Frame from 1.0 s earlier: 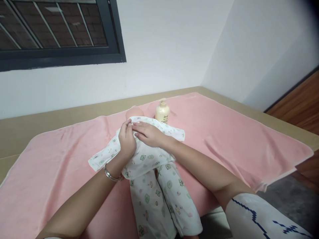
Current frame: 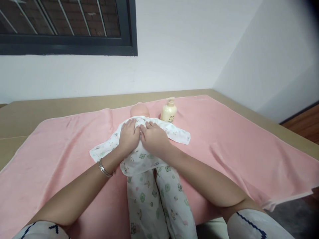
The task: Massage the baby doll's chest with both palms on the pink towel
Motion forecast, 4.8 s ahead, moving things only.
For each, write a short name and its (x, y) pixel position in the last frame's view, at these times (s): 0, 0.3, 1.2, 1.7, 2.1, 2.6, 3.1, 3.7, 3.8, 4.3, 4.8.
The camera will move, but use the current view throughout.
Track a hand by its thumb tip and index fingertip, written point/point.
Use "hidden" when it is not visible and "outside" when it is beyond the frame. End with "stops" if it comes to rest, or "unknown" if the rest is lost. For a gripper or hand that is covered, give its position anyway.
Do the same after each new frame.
left hand: (137, 125)/(138, 119) (143, 131)/(144, 122) (138, 125)/(138, 120) (143, 131)/(141, 122) (139, 127)/(139, 121) (139, 126)/(139, 122) (141, 127)/(140, 122) (142, 128)/(139, 121) (143, 130)/(139, 122) (139, 124)/(138, 121) (140, 127)/(141, 121)
right hand: (142, 131)/(141, 125) (146, 122)/(147, 117) (144, 128)/(141, 128) (145, 125)/(142, 121) (144, 128)/(143, 126) (144, 130)/(144, 128) (144, 127)/(145, 128) (147, 123)/(147, 121) (147, 124)/(148, 119) (145, 127)/(145, 130) (145, 129)/(144, 128)

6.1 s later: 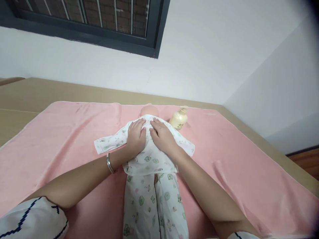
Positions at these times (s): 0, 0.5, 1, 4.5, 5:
right hand: (152, 128)/(149, 121) (152, 128)/(150, 118) (149, 135)/(149, 124) (155, 132)/(148, 117) (150, 131)/(154, 122)

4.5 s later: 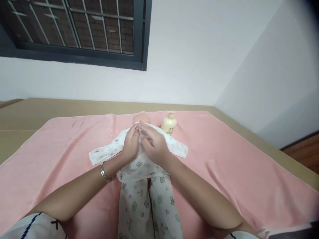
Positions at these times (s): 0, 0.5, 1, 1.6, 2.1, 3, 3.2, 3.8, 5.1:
right hand: (143, 137)/(136, 124) (142, 137)/(145, 128) (143, 135)/(145, 128) (147, 131)/(147, 125) (145, 134)/(146, 126) (146, 135)/(142, 134) (146, 134)/(144, 129) (145, 134)/(145, 126) (146, 133)/(145, 132)

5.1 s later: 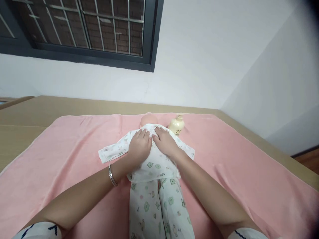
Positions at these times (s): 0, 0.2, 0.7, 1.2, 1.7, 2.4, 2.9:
right hand: (154, 135)/(152, 133) (155, 136)/(154, 133) (153, 135)/(152, 127) (154, 136)/(154, 131) (154, 134)/(156, 129) (153, 138)/(154, 133) (155, 132)/(156, 125)

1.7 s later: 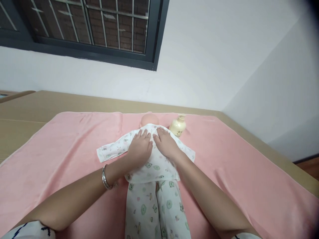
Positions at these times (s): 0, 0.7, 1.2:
left hand: (150, 140)/(150, 134) (148, 136)/(148, 130) (144, 135)/(146, 129)

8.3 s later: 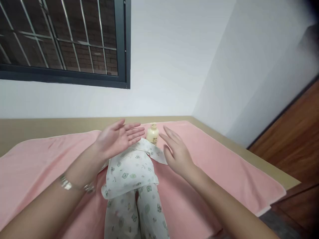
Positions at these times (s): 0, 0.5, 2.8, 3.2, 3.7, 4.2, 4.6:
left hand: (123, 122)/(136, 125) (137, 116)/(148, 121) (121, 129)/(123, 120) (121, 137)/(125, 136) (122, 142)/(124, 137) (126, 146)/(127, 140) (127, 145)/(127, 142)
right hand: (168, 143)/(157, 132) (151, 129)/(151, 123) (120, 148)/(115, 134) (126, 143)/(125, 139) (129, 141)/(131, 136) (133, 139)/(134, 141) (130, 144)/(132, 146)

